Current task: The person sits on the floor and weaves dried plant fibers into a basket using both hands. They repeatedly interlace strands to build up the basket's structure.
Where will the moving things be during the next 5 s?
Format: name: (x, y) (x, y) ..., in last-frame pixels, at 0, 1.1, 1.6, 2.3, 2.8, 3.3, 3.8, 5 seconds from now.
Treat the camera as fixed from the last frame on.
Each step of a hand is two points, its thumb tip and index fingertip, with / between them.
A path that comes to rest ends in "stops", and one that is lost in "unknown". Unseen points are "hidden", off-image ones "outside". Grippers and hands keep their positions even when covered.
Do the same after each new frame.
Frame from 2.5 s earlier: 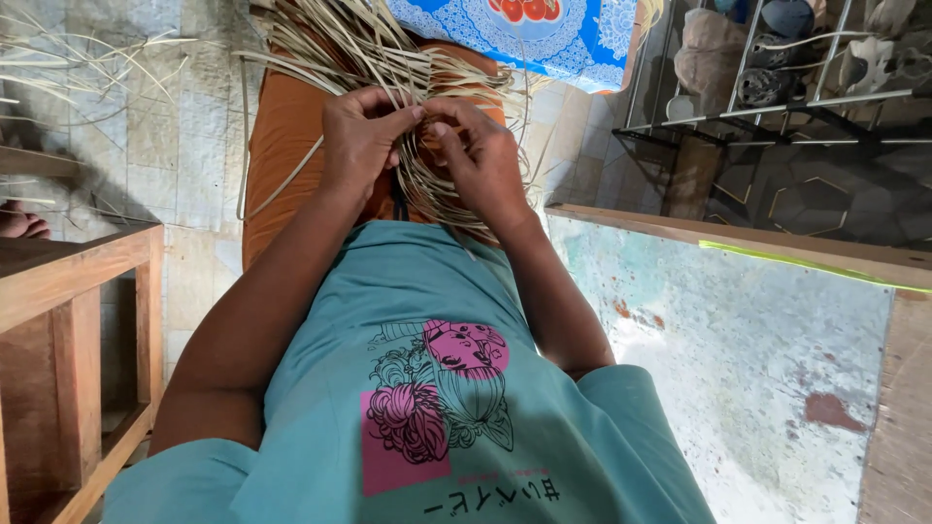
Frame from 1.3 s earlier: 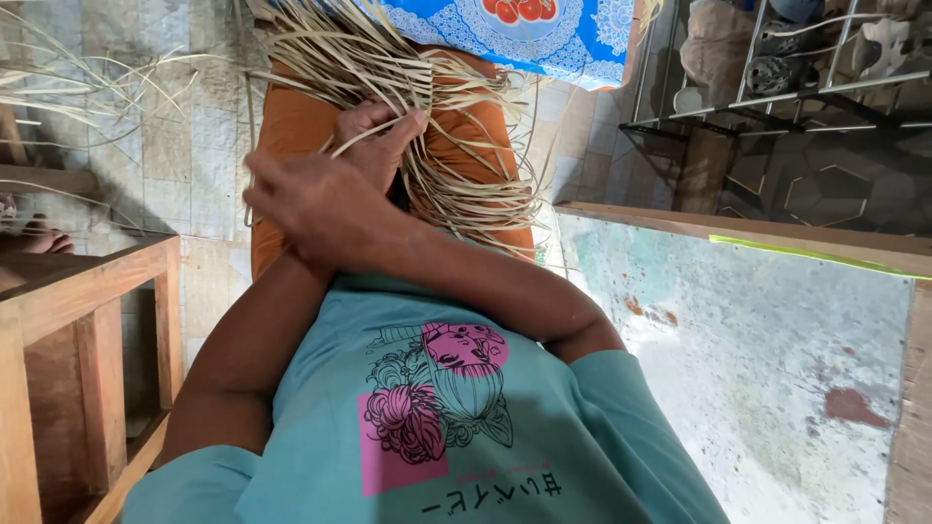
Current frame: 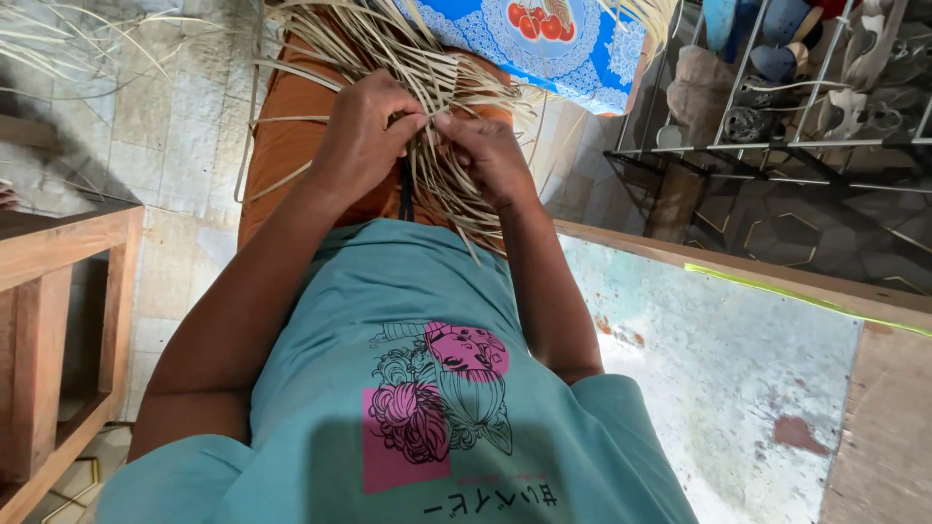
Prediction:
left hand: (427, 114)/(422, 116) (422, 123)/(425, 124) (422, 127)/(420, 136) (427, 124)/(420, 138) (429, 123)/(424, 134) (429, 132)/(423, 140) (430, 130)/(434, 130) (433, 132)/(425, 144)
right hand: (438, 119)/(466, 158) (444, 108)/(443, 101) (419, 109)/(433, 123) (446, 141)/(464, 168) (441, 152)/(448, 158) (409, 98)/(419, 123) (430, 117)/(436, 122) (443, 104)/(453, 131)

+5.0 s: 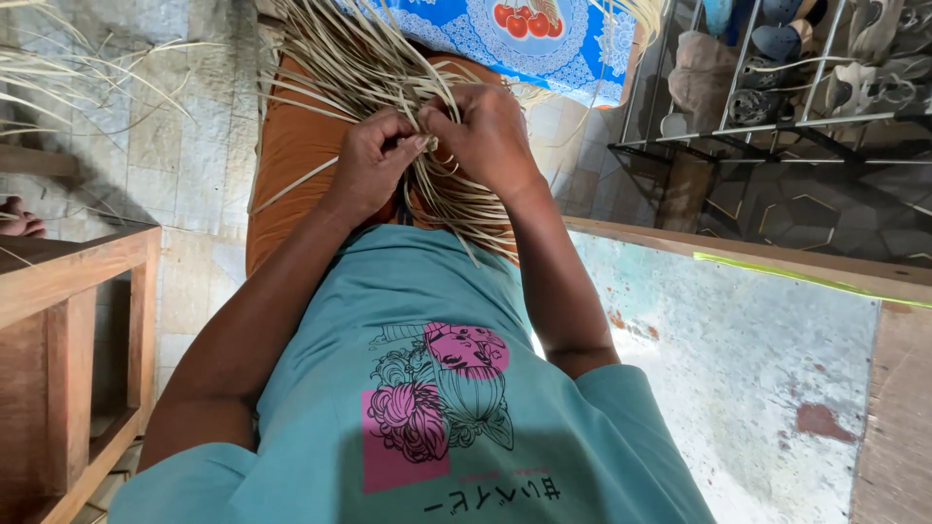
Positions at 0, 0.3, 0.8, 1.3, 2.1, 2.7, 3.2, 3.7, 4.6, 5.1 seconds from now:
left hand: (423, 138)/(415, 150) (420, 135)/(419, 141) (424, 133)/(417, 148) (424, 135)/(414, 154) (429, 133)/(426, 140) (424, 122)/(427, 118) (370, 123)/(365, 120) (431, 123)/(426, 116) (427, 94)/(424, 101) outside
right hand: (429, 110)/(440, 135) (404, 99)/(427, 120) (416, 115)/(410, 108) (445, 137)/(468, 154) (435, 109)/(430, 122) (455, 127)/(459, 118) (458, 107)/(436, 101) (461, 166)/(441, 152) (436, 176)/(445, 182) (435, 177)/(444, 184)

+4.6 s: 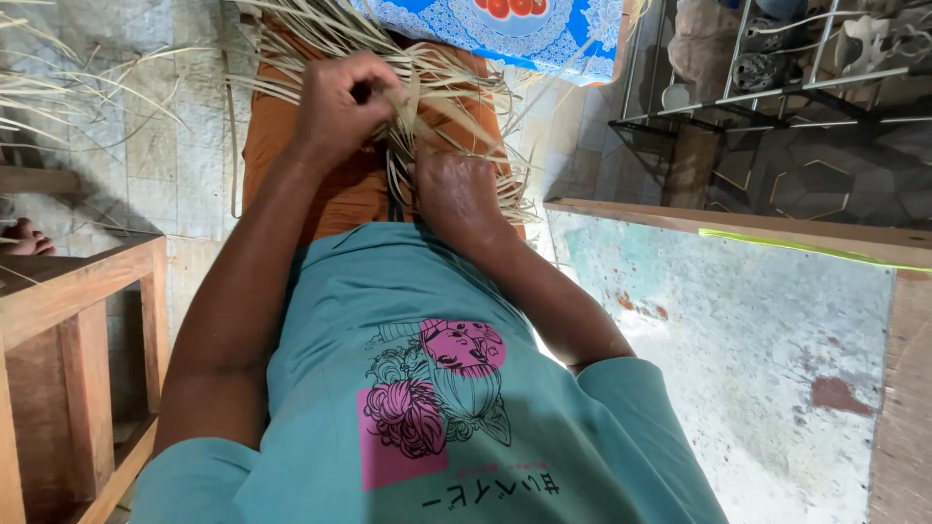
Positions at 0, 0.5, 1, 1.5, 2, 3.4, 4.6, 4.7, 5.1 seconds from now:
left hand: (401, 86)/(398, 93) outside (416, 91)/(409, 110) (398, 88)/(391, 109) (409, 99)/(403, 109) (417, 105)/(412, 111) (383, 132)/(356, 149) (385, 149)/(373, 158) (387, 123)/(371, 130)
right hand: (421, 169)/(431, 175) (420, 171)/(430, 177) (394, 142)/(413, 152) (441, 197)/(466, 234) (417, 118)/(408, 104) (215, 281)/(209, 296) (401, 126)/(406, 149) (400, 126)/(404, 147) (398, 141)/(403, 157)

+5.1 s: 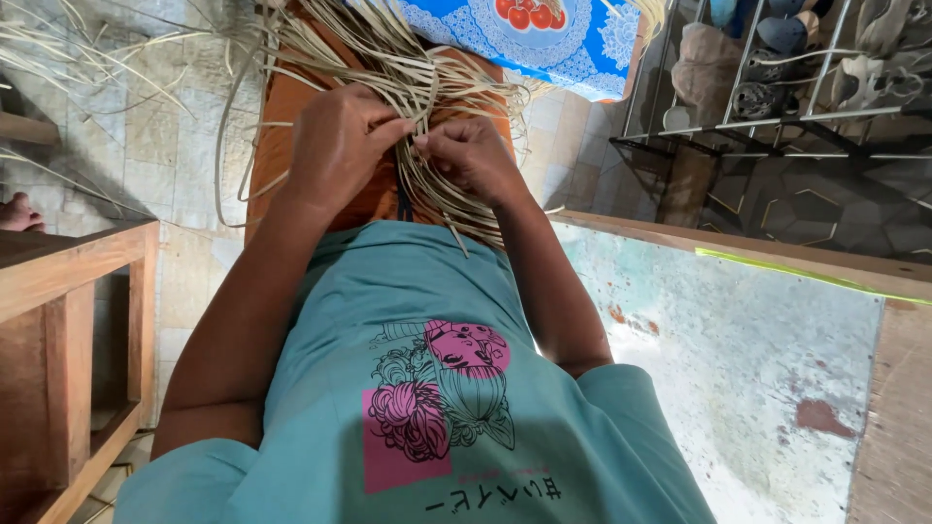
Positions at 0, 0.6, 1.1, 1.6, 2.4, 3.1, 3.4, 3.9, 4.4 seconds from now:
left hand: (409, 121)/(392, 126) (388, 112)/(389, 114) (394, 110)/(387, 105) (402, 120)/(403, 120) (405, 118)/(394, 131) (417, 122)/(417, 121) (409, 118)/(408, 126) (414, 121)/(419, 122) (411, 121)/(411, 129)
right hand: (418, 139)/(421, 156) (413, 139)/(405, 149) (413, 138)/(404, 146) (414, 136)/(434, 164) (380, 103)/(396, 106) (410, 160)/(413, 163) (423, 137)/(437, 156) (426, 140)/(438, 155) (391, 94)/(423, 116)

